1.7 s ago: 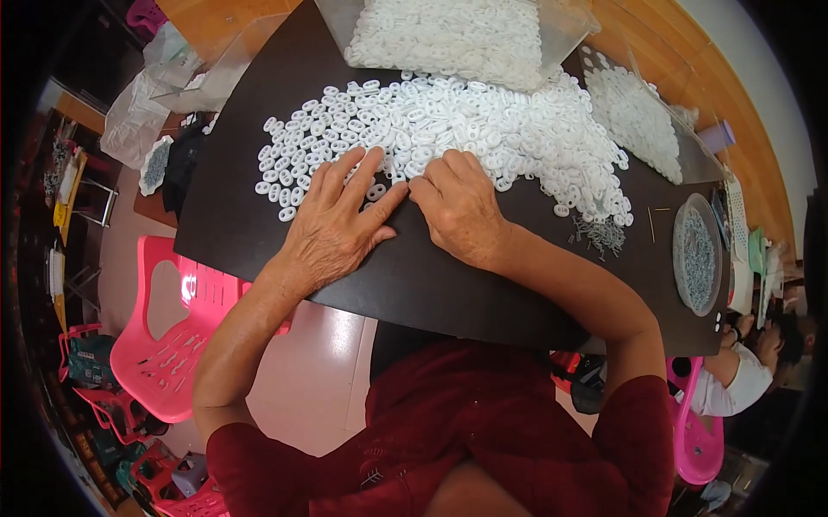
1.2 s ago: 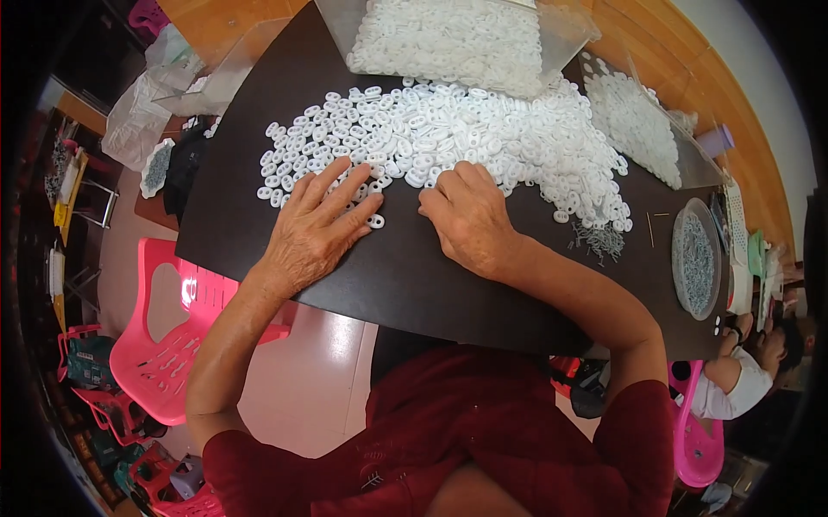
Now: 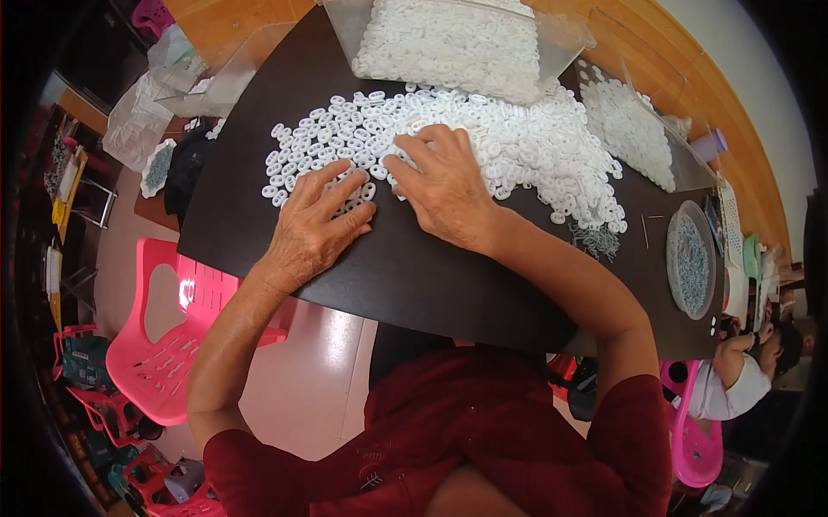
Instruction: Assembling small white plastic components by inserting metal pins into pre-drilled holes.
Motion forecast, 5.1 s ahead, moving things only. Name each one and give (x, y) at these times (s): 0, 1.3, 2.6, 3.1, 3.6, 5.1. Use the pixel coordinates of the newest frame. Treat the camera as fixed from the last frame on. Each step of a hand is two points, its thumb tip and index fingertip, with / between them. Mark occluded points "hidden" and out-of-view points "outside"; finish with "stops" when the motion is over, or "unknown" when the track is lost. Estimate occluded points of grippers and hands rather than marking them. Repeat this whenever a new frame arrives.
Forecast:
left hand: (361, 231)/(369, 208) (365, 216)/(374, 189) (417, 234)/(435, 215) (434, 244)/(460, 217) (397, 251)/(413, 220) (376, 192)/(384, 166)
right hand: (410, 187)/(398, 168) (467, 224)/(451, 205) (469, 241)/(472, 233) (483, 232)/(482, 221) (463, 222)/(446, 206) (449, 204)/(437, 185)

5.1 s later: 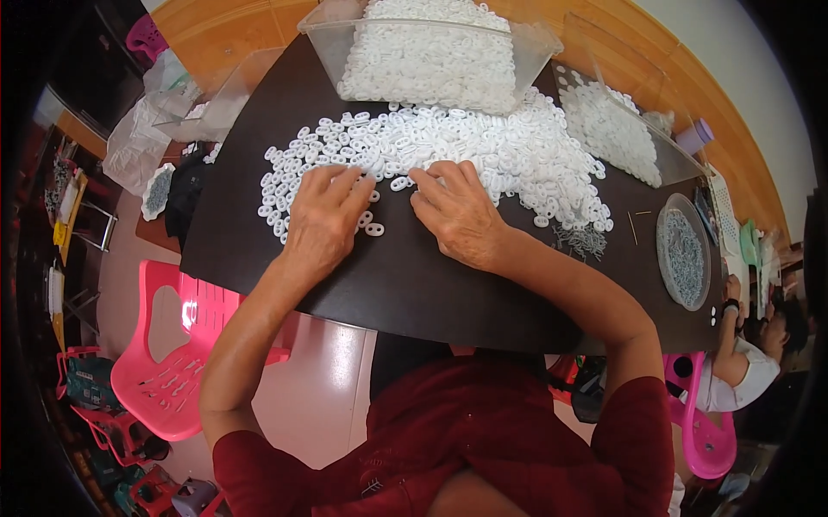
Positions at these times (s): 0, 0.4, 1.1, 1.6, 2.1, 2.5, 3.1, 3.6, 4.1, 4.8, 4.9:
spread-out batch of white oval plastic pieces: (314, 165) (320, 186) (320, 186) (326, 178) (319, 175) stops
large heap of white oval plastic pieces: (494, 151) (494, 151) (494, 151) (495, 153) (496, 158) (495, 158) (491, 163) (489, 165) stops
left hand: (365, 208)/(371, 183) (342, 166)/(352, 152) (343, 168)/(363, 159) (310, 191)/(317, 166) (333, 246)/(339, 216) (352, 246)/(359, 222) (387, 276)/(382, 231) (391, 282)/(383, 231) stops
right hand: (435, 216)/(422, 198) (440, 217)/(423, 200) (436, 215)/(418, 200) (400, 180)/(393, 168) (390, 177)/(396, 173) (406, 176)/(397, 171) (425, 178)/(416, 175) (418, 148)/(398, 142) (400, 135)/(386, 135) (409, 121)/(391, 119) (407, 120)/(388, 118)

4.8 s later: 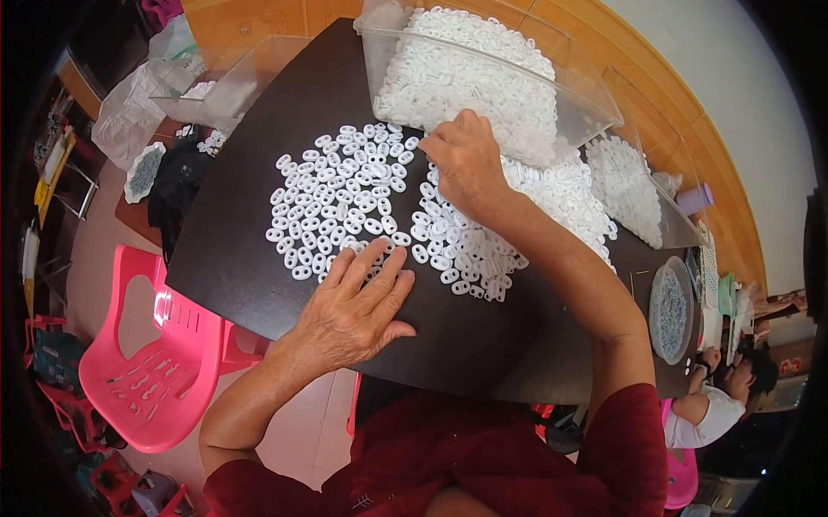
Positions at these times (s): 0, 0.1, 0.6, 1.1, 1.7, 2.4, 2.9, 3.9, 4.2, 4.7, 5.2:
right hand: (444, 155)/(426, 150) (442, 153)/(423, 147) (425, 155)/(410, 150) (413, 172)/(401, 168) (415, 154)/(403, 149) (437, 173)/(430, 172) (396, 173)/(366, 158) (412, 149)/(392, 127) (410, 148)/(379, 125) (430, 153)/(402, 131) (436, 167)/(423, 152)

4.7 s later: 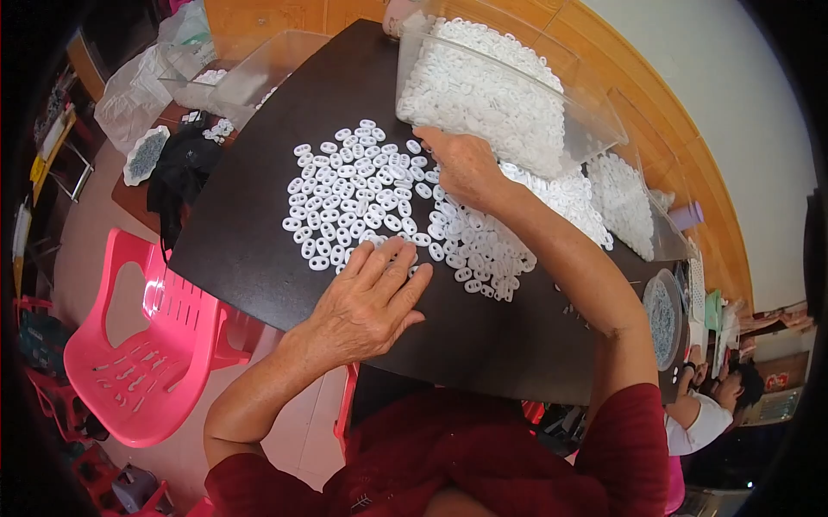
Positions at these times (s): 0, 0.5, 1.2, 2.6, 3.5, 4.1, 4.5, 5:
left hand: (418, 319)/(424, 271) (424, 320)/(424, 270) (423, 319)/(424, 271) (417, 329)/(427, 288) (425, 320)/(426, 259) (420, 327)/(419, 269) (412, 329)/(419, 262) (404, 324)/(412, 255)
right hand: (445, 157)/(420, 134) (451, 171)/(439, 155) (453, 180)/(444, 172) (418, 182)/(416, 175) (521, 279)/(522, 274) (519, 294)/(520, 292) (524, 307)/(526, 302) (513, 311)/(514, 306)

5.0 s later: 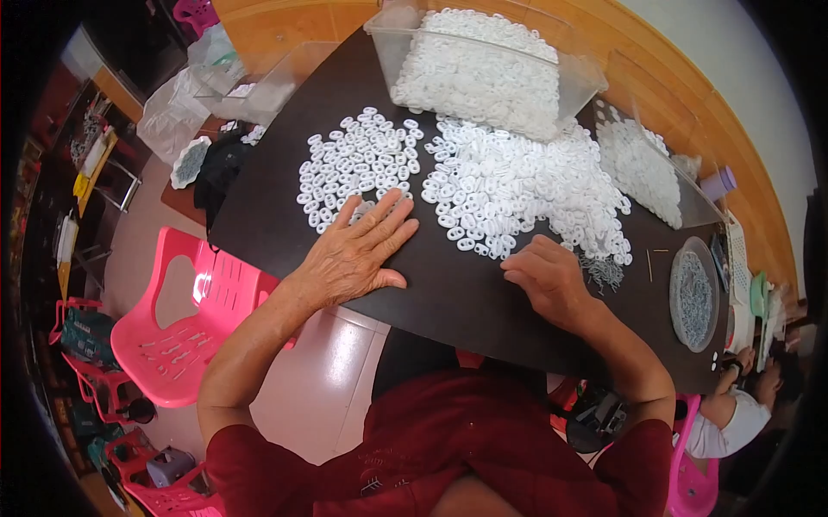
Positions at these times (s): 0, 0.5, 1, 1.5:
left hand: (404, 285)/(410, 221) (417, 235)/(414, 183) (415, 227)/(413, 177) (410, 234)/(405, 179)

